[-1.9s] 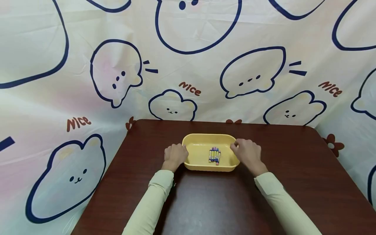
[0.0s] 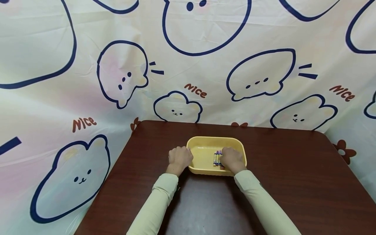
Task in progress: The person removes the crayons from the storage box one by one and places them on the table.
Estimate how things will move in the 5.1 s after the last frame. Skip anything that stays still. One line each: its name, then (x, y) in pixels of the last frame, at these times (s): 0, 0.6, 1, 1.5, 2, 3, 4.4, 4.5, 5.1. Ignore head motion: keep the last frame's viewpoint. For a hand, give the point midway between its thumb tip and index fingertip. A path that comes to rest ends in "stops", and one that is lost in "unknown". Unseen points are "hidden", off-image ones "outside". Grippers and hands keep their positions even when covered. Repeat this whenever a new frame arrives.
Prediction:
blue crayon: hidden hidden (238, 140) (262, 160) (264, 167) stops
pink crayon: (224, 162) (224, 162) (224, 162) (224, 162) (224, 162) (224, 163) (254, 146) (257, 151) (257, 169)
right hand: (219, 159) (219, 158) (236, 148) (261, 166) (259, 164) (223, 159) (252, 146) (255, 151) (253, 166)

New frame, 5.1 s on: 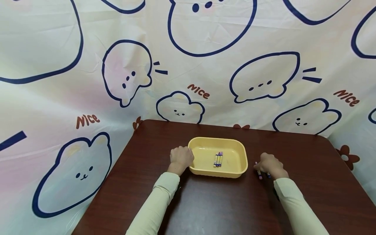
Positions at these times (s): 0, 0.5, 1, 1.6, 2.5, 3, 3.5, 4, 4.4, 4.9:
light purple crayon: (221, 160) (221, 160) (221, 160) (221, 160) (221, 160) (221, 160) (228, 153) (249, 146) (254, 161) (252, 171)
right hand: (255, 168) (252, 159) (227, 155) (217, 161) (221, 159) (218, 162) (229, 155) (246, 151) (253, 163) (250, 173)

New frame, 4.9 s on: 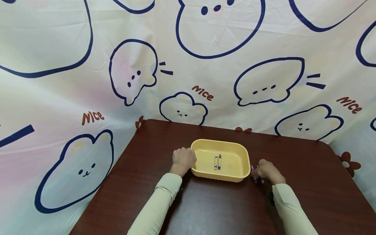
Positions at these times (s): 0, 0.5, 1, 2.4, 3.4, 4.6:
dark purple crayon: (219, 162) (219, 162) (219, 162) (218, 163) (253, 153) hidden
right hand: (252, 176) (254, 164) (233, 157) (215, 163) (252, 157) unknown

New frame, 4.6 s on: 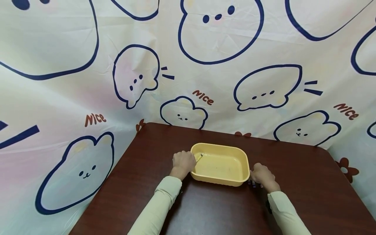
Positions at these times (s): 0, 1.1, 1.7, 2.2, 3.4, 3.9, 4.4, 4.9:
white crayon: (199, 158) (199, 158) (199, 158) (199, 160) (201, 160) (226, 149) (260, 156) (273, 175)

